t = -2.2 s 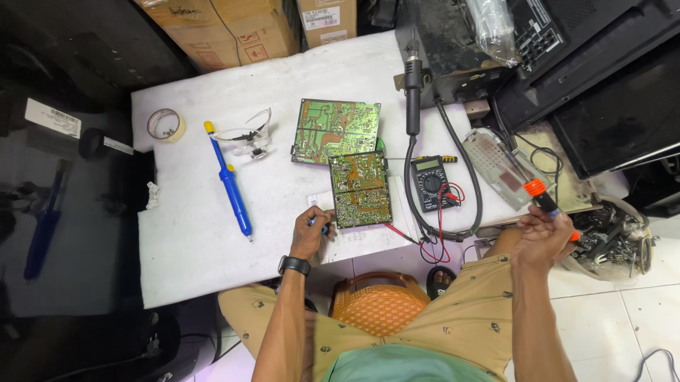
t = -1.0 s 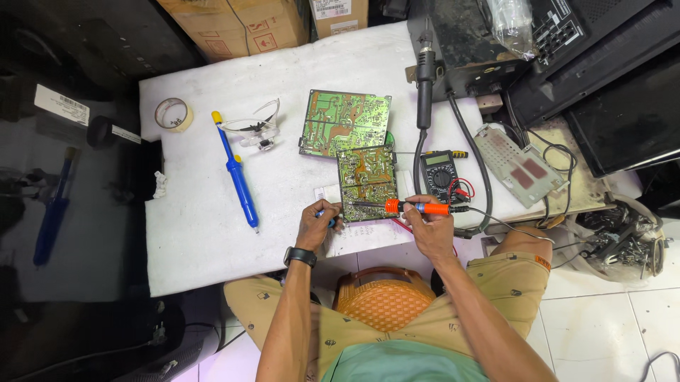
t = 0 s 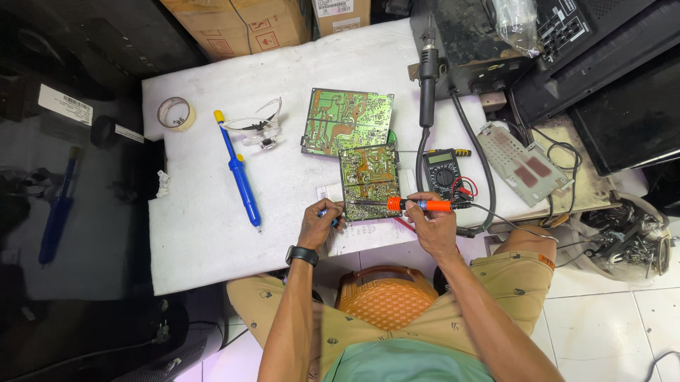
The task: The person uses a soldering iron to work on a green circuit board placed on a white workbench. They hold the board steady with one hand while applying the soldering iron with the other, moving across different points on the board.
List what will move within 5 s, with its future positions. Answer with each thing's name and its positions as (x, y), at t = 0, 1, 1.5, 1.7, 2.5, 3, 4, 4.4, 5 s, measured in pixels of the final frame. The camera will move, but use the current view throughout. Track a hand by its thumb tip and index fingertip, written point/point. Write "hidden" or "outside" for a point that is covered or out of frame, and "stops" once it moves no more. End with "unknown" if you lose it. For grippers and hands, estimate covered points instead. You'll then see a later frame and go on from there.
orange soldering iron: (406, 204) (406, 203) (407, 203) (407, 202) (415, 198) (414, 202) (388, 200) (373, 206) (389, 192)
small blue solder wire spool: (327, 215) (328, 215) (327, 215) (327, 215) (326, 215) (328, 214) (328, 230) (349, 232) (344, 228)
left hand: (342, 210)/(340, 216) (342, 210)/(341, 216) (342, 210)/(341, 215) (342, 210)/(341, 215) (342, 210)/(340, 215) (346, 210)/(344, 214) (343, 222)/(345, 220) (367, 228)/(368, 222) (360, 225)/(364, 224)
right hand: (407, 202)/(408, 199) (407, 202)/(409, 198) (408, 201)/(409, 196) (409, 199)/(410, 195) (419, 195)/(419, 191) (416, 199)/(418, 196) (387, 209)/(387, 192) (367, 219)/(368, 201) (377, 209)/(383, 189)

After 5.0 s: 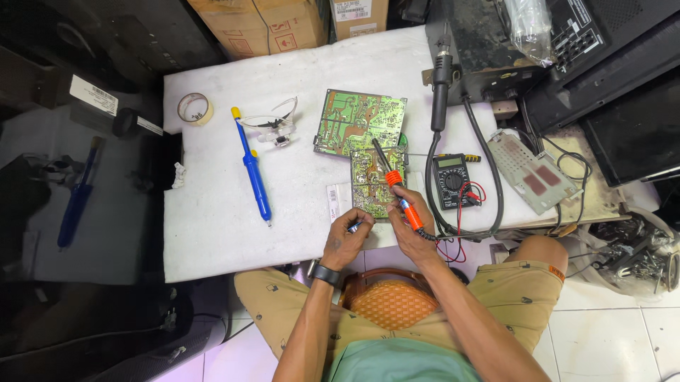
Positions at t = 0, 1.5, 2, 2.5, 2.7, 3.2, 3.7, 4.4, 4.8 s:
orange soldering iron: (399, 191) (403, 215) (414, 218) (411, 219) (409, 216) (386, 216) (410, 215) stops
small blue solder wire spool: (354, 225) (325, 214) (329, 215) (328, 216) (328, 214) (317, 199) (325, 216) (326, 215) (318, 211)
left hand: (370, 223)/(373, 222) (346, 209)/(344, 217) (346, 210)/(344, 217) (346, 212)/(343, 219) (344, 209)/(339, 217) (326, 187)/(325, 194) (344, 209)/(343, 217) (347, 210)/(346, 218) (325, 196)/(327, 201)
right hand: (387, 207)/(394, 188) (395, 214)/(401, 208) (410, 217)/(415, 212) (405, 218)/(409, 214) (404, 215)/(408, 210) (381, 221)/(384, 207) (402, 214)/(404, 208) (401, 215)/(401, 209) (406, 216)/(410, 207)

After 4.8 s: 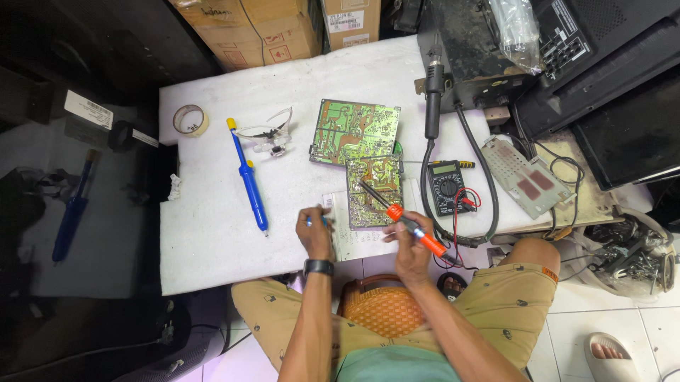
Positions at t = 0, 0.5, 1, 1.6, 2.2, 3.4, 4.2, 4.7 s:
left hand: (320, 204)/(323, 209) (320, 200)/(322, 204) (339, 217)/(338, 225) (331, 218)/(328, 224) (335, 217)/(331, 224) (342, 218)/(341, 223) (340, 218)/(340, 222) (334, 217)/(331, 225)

